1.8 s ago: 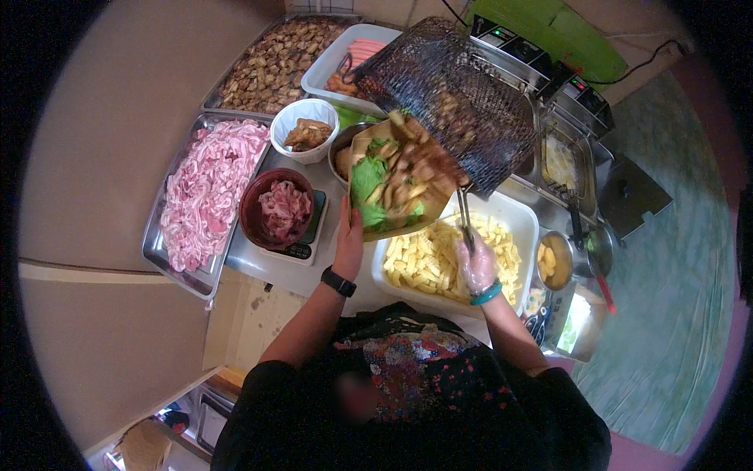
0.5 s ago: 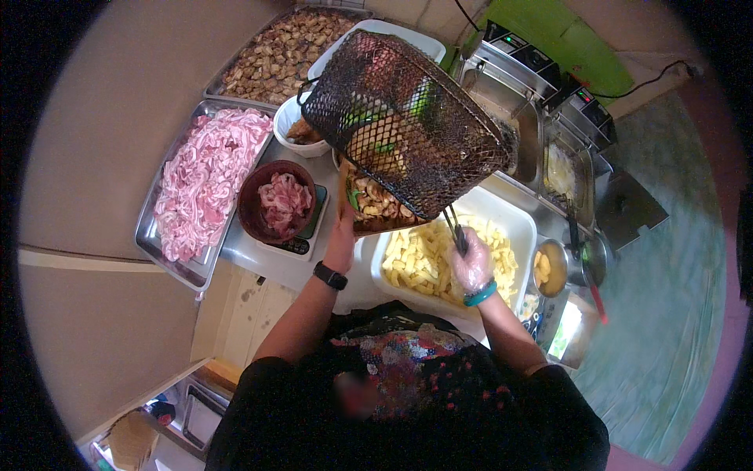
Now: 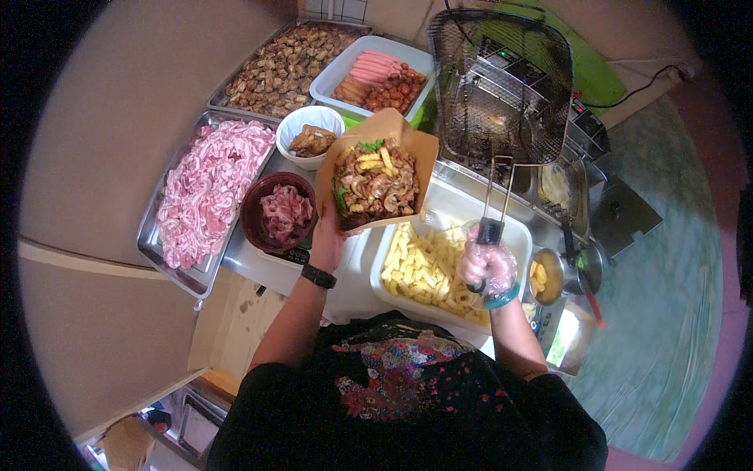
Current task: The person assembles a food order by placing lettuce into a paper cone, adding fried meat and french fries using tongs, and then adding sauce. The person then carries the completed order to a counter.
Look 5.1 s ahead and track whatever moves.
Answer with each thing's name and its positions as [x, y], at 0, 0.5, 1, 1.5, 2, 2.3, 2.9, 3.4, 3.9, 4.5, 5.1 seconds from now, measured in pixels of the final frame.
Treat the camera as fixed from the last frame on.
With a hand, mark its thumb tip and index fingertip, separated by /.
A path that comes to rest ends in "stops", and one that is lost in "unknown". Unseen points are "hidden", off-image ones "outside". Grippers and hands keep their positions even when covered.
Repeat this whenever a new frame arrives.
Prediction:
brown paper takeout box: [376, 174] [365, 151] [375, 145] stops
dark wire fryer basket: [501, 92] [507, 110] [488, 119] [479, 115] [500, 136] [509, 132] [504, 128] [502, 145] [500, 145] [487, 142] [488, 140]
red and yellow plastic bowl: [280, 212] [280, 212] [280, 212] [280, 212] [280, 212] [278, 212] [241, 133] [515, 90] [527, 87] [258, 70] [271, 210]
portion of sliced pork: [286, 213] [286, 213] [286, 213] [286, 213] [285, 214] [285, 214] [248, 134] [502, 94] [494, 156] [487, 152] [484, 155]
left hand: [340, 205]/[343, 191] [331, 168]/[334, 167] [448, 160]/[447, 141] [512, 146]/[510, 144] [319, 155]/[308, 144] [258, 233]/[250, 236] [216, 180]/[218, 169] [485, 75]/[500, 51] [495, 76]/[519, 50] [232, 114]/[218, 96] [253, 230]/[254, 232]
right hand: [478, 250]/[474, 237] [485, 249]/[480, 235] [475, 261]/[472, 246] [476, 267]/[473, 255] [490, 258]/[487, 247] [495, 247]/[489, 237] [499, 231]/[488, 217] [504, 220]/[490, 209] [498, 203]/[482, 194] [494, 190]/[484, 184] [575, 233]/[587, 224]

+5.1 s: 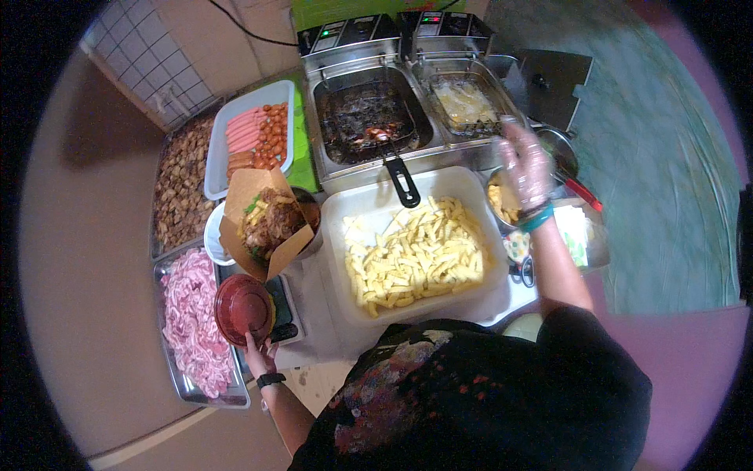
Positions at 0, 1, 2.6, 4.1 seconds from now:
portion of sliced pork: [374, 135] [374, 135] [348, 136] [337, 150]
red-handled metal tongs: [572, 184] [598, 177] [421, 119] [405, 118]
left hand: [245, 333]/[249, 332] [344, 312]/[342, 306] [349, 304]/[344, 299] [348, 304]/[344, 299]
right hand: [503, 144]/[511, 125] [630, 229]/[634, 215] [453, 120]/[450, 106] [443, 115]/[448, 104]

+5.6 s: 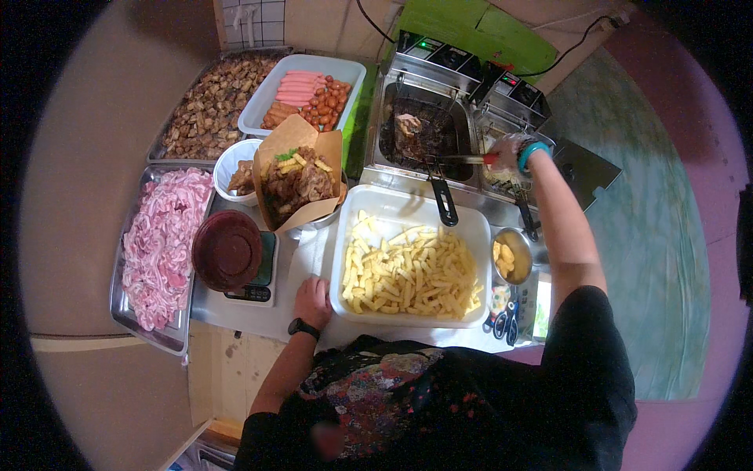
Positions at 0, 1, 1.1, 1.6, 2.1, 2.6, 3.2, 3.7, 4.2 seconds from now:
portion of sliced pork: [411, 132] [424, 134] [413, 136] [420, 144] stops
red-handled metal tongs: [461, 159] [461, 151] [448, 152] [477, 164] [478, 182] [483, 189] [479, 186] [522, 180] [589, 266]
left hand: [325, 293]/[326, 285] [330, 289]/[328, 283] [326, 291]/[324, 284] [328, 289]/[326, 284] [367, 318]/[392, 298] outside [367, 340]/[392, 327] [302, 283]/[307, 285] [312, 301]/[313, 296]
right hand: [495, 171]/[496, 157] [481, 171]/[490, 161] [472, 173]/[479, 162] [510, 192]/[514, 175] [499, 215]/[506, 203] [501, 219]/[508, 209] [496, 222]/[502, 210] [529, 228]/[537, 214] [587, 298]/[590, 297]

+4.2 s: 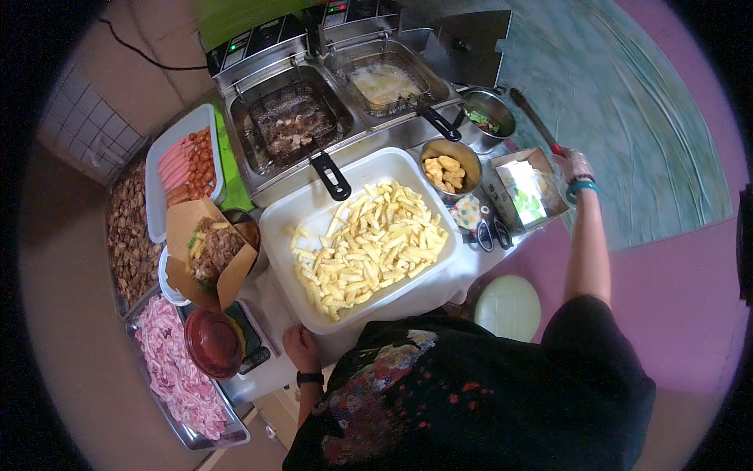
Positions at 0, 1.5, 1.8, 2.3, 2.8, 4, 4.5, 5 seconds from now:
red-handled metal tongs: [537, 122] [549, 142] [528, 140] [558, 128] [505, 124] [509, 141] stops
right hand: [555, 156]/[559, 151] [566, 155]/[575, 154] [548, 147]/[554, 150] [579, 147]/[590, 153] [528, 136]/[528, 129] [498, 165]/[498, 161] [525, 135]/[522, 132] [522, 99]/[512, 103]

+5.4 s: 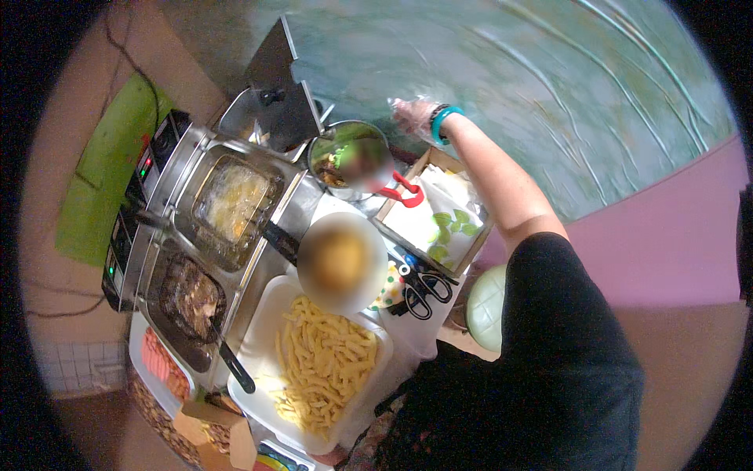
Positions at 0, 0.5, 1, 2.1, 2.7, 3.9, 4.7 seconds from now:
dark wire fryer basket: [192, 298] [192, 298] [192, 298] [192, 298] [184, 301] [186, 314] [186, 317]
portion of sliced pork: [198, 303] [198, 303] [198, 303] [198, 303] [194, 307] [191, 317] [187, 317]
right hand: [393, 104]/[396, 114] [396, 116]/[401, 133] [329, 250]/[314, 212] [279, 215]/[283, 208] [234, 332]/[241, 337] [229, 308]/[235, 332] [305, 393]/[271, 384]

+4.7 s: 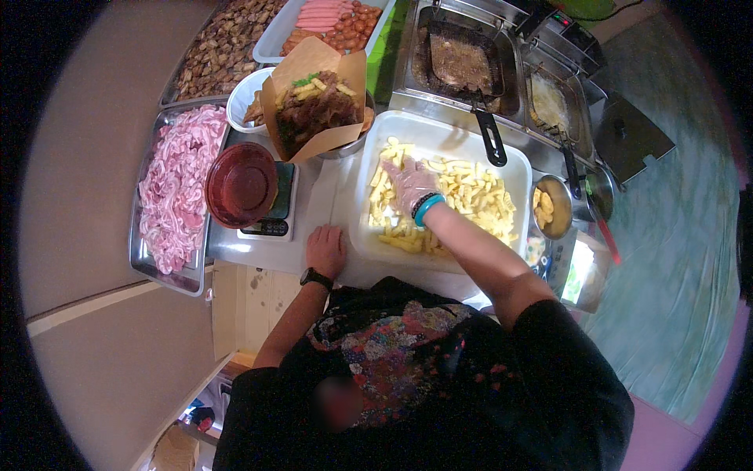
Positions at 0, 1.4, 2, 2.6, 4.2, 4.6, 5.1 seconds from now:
handful of raw fries: [398, 179] [517, 72] [535, 88] [547, 101] stops
left hand: [339, 240]/[337, 234] [342, 239]/[340, 232] [340, 242]/[339, 232] [338, 240]/[337, 231] [413, 241]/[409, 235] [364, 211]/[355, 203] [299, 136]/[292, 124]
right hand: [394, 204]/[388, 162] [506, 64]/[499, 52] [494, 71]/[503, 69] [509, 134]/[496, 135] [429, 250]/[437, 235] [473, 250]/[457, 226] [436, 284]/[430, 260]

